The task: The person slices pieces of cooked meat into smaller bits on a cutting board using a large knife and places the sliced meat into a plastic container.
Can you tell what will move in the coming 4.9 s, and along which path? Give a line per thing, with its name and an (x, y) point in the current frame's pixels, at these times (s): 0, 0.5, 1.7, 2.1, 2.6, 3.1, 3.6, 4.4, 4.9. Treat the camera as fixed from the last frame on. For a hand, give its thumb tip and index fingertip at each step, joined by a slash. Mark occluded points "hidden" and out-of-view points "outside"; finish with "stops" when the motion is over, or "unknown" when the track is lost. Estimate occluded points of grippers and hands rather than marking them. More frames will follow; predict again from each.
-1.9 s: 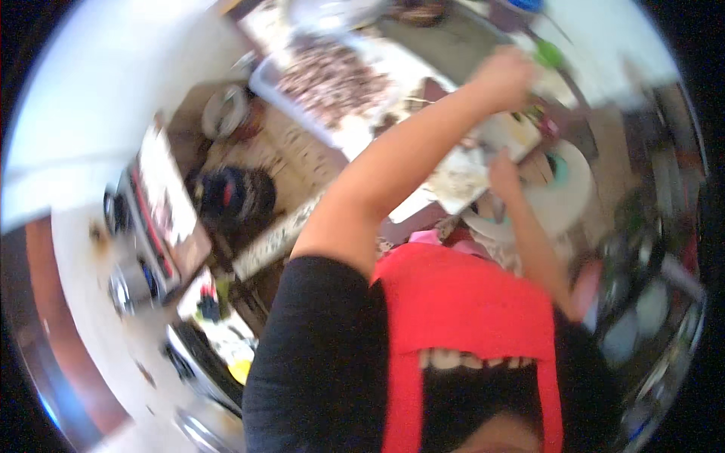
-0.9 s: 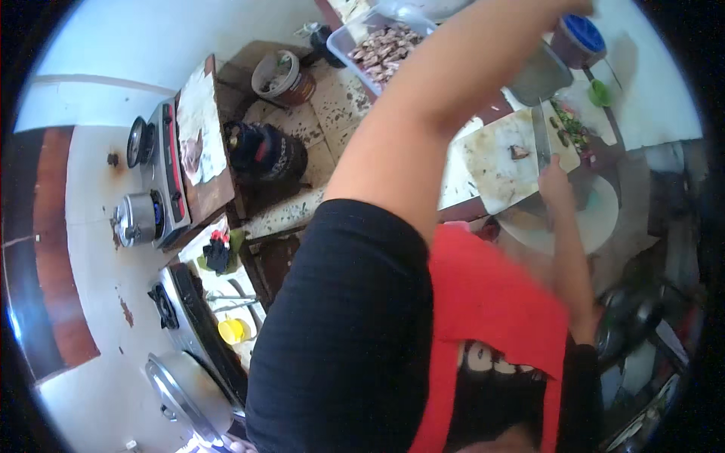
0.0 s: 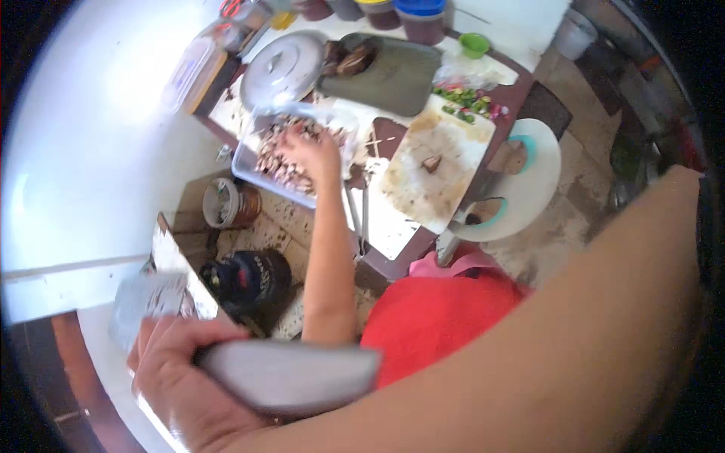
large steel cleaver: (159, 317) (437, 110) (426, 144) (421, 139) (425, 138) (425, 145) (425, 133) (439, 132) (430, 148)
left hand: (321, 132)/(303, 125) (428, 171)/(418, 158) (432, 174)/(430, 171) (429, 173)/(428, 170) (430, 179)/(430, 173) (416, 185)/(416, 173) (427, 182)/(421, 175) (438, 176)/(426, 172) (446, 177)/(414, 160)
right hand: (276, 337)/(259, 307) (458, 143)/(461, 133) (448, 173)/(450, 159) (447, 174)/(447, 160) (449, 174)/(451, 163) (449, 177)/(450, 167) (451, 172)/(453, 159) (462, 168)/(463, 155) (468, 171)/(464, 159)

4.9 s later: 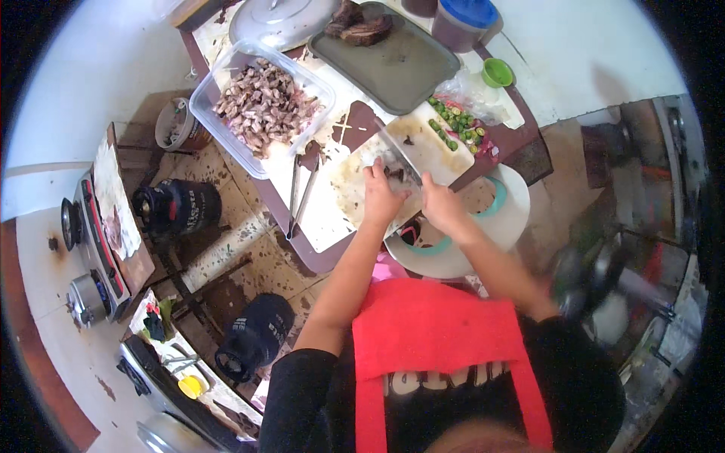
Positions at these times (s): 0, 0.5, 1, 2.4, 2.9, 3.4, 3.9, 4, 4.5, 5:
large steel cleaver: (400, 153) (408, 157) (321, 68) (438, 144) (455, 132) (465, 122) (438, 158) (434, 160) (400, 135) (418, 160)
large slab of browned meat: (368, 31) (368, 31) (368, 31) (373, 23) (385, 68) (398, 76) (396, 173) (393, 181) (384, 185) (384, 188)
left hand: (403, 188)/(378, 158) (394, 175)/(390, 152) (251, 90)/(236, 71) (377, 31)/(369, 16) (398, 88)/(402, 59) (406, 97)/(397, 70) (413, 192)/(393, 152) (401, 186)/(374, 146) (393, 201)/(364, 168) (305, 203)/(300, 200)
right hand: (428, 192)/(429, 179) (414, 196)/(422, 182) (338, 112)/(343, 103) (458, 177)/(453, 170) (474, 167)/(470, 159) (479, 160)/(476, 152) (451, 187)/(452, 186) (449, 191)/(453, 188) (424, 172)/(430, 166) (447, 187)/(452, 180)

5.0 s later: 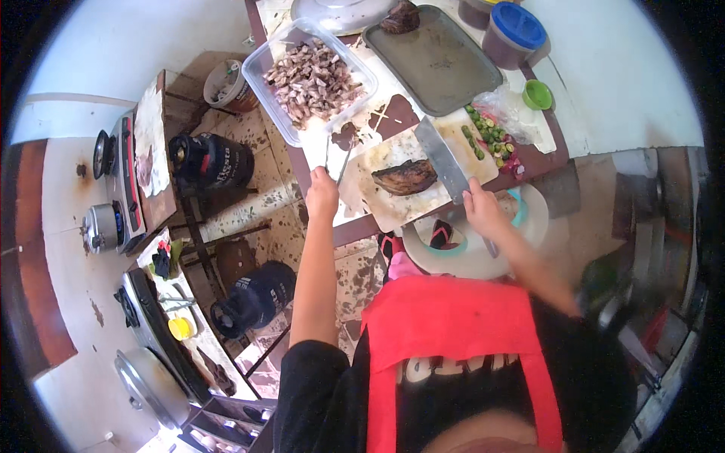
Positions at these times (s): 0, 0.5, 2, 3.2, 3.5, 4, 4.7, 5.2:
large steel cleaver: (443, 161) (430, 158) (418, 161) (415, 145) (423, 167) (427, 161) (405, 144) (405, 163)
metal tongs: (333, 168) (330, 189) (378, 181) (363, 187) (367, 179) (367, 179) (373, 177) (368, 181)
left hand: (330, 179)/(326, 176) (323, 200)/(318, 196) (387, 197)/(372, 186) (374, 193)/(358, 185) (374, 189)/(360, 182) (375, 189)/(361, 181) (371, 190)/(363, 183) (370, 193)/(361, 189)
right hand: (465, 192)/(472, 186) (454, 189)/(458, 181) (443, 199)/(447, 193) (437, 179)/(442, 171) (448, 204)/(448, 190) (445, 190)/(450, 181) (427, 186)/(430, 176) (430, 202)/(434, 196)

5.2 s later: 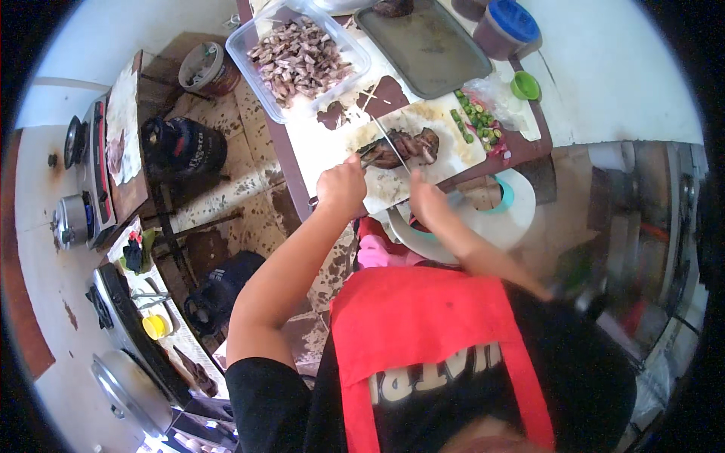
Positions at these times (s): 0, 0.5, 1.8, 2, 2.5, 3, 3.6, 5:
large steel cleaver: (392, 145) (401, 152) (396, 137) (400, 150) (404, 133) (370, 160) (384, 160) (376, 146)
metal tongs: (358, 160) (361, 158) (354, 159) (357, 159) (370, 153) (328, 192) (347, 160) (350, 165)
left hand: (358, 173)/(348, 169) (362, 169)/(352, 164) (356, 169)/(340, 165) (355, 168)/(343, 164) (370, 161)/(356, 156) (330, 198)/(314, 196) (346, 166)/(336, 164) (345, 175)/(335, 170)
right hand: (418, 185)/(421, 179) (426, 193)/(430, 177) (415, 173)/(422, 165) (423, 190)/(427, 181) (423, 168)/(429, 160) (404, 199)/(403, 181) (411, 203)/(414, 189) (395, 185)/(396, 172)

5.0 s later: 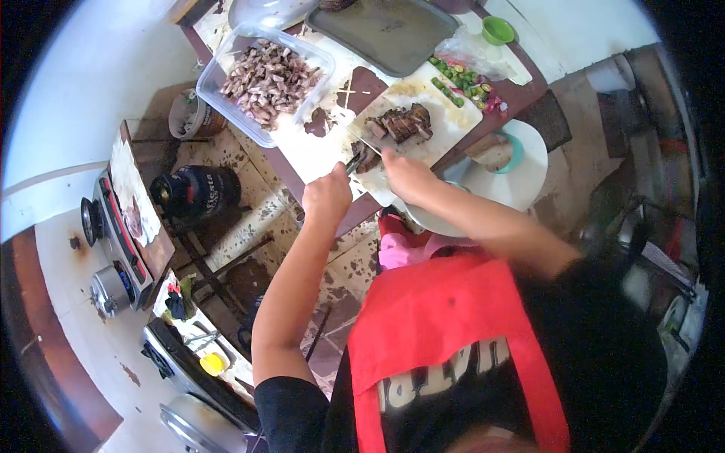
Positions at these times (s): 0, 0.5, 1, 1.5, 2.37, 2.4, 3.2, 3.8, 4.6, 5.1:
large steel cleaver: (366, 142) (372, 140) (365, 143) (365, 144) (362, 151) (367, 155) (360, 142) (388, 127) (378, 135) (374, 146)
large slab of browned meat: (392, 130) (393, 130) (392, 132) (391, 132) (393, 130) (393, 130) (405, 121) stops
left hand: (347, 179)/(335, 177) (340, 184)/(329, 183) (344, 185)/(328, 182) (343, 182)/(333, 180) (340, 184)/(332, 183) (340, 185)/(331, 185) (350, 182)/(335, 177) (360, 179)/(348, 174) (355, 177)/(349, 174) (344, 177)/(338, 175)
right hand: (397, 174)/(394, 161) (405, 167)/(403, 156) (402, 177)/(403, 161) (399, 180)/(397, 170) (400, 183)/(399, 174) (403, 184)/(402, 176) (402, 172)/(397, 158) (425, 164)/(420, 147) (413, 166)/(412, 158) (411, 180)/(409, 166)

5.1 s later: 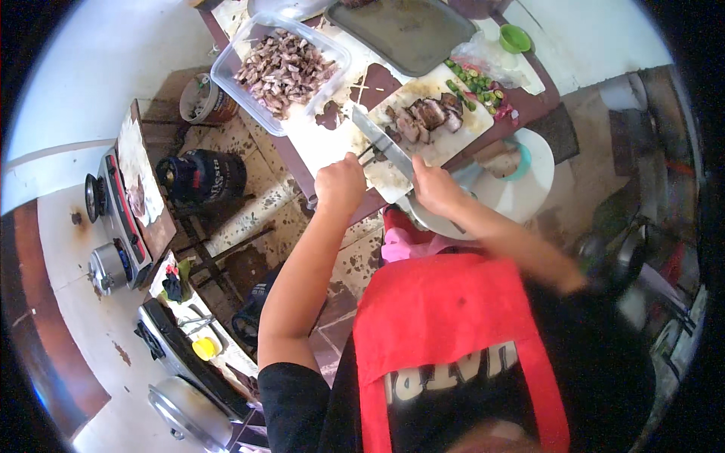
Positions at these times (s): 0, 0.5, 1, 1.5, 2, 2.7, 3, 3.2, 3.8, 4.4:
large steel cleaver: (384, 143) (398, 144) (394, 145) (381, 131) (385, 129) (393, 151) (383, 140) (386, 146) (384, 137) (404, 122)
metal tongs: (362, 160) (362, 165) (372, 160) (369, 157) (366, 163) (365, 164) (364, 163) (363, 167) (371, 156) (341, 170)
left hand: (352, 172)/(346, 169) (362, 180)/(344, 173) (363, 172)/(357, 171) (361, 171)/(355, 170) (359, 175)/(353, 174) (356, 174)/(351, 175) (355, 175)/(350, 174) (354, 177)/(347, 175) (365, 171)/(358, 169) (331, 180)/(327, 174)
right hand: (418, 180)/(418, 166) (425, 182)/(426, 165) (423, 189)/(423, 175) (412, 174)/(412, 163) (416, 164)/(417, 153) (426, 189)/(424, 174) (411, 176)/(411, 165) (411, 182)/(413, 172) (418, 168)/(418, 155) (426, 157)/(432, 152)

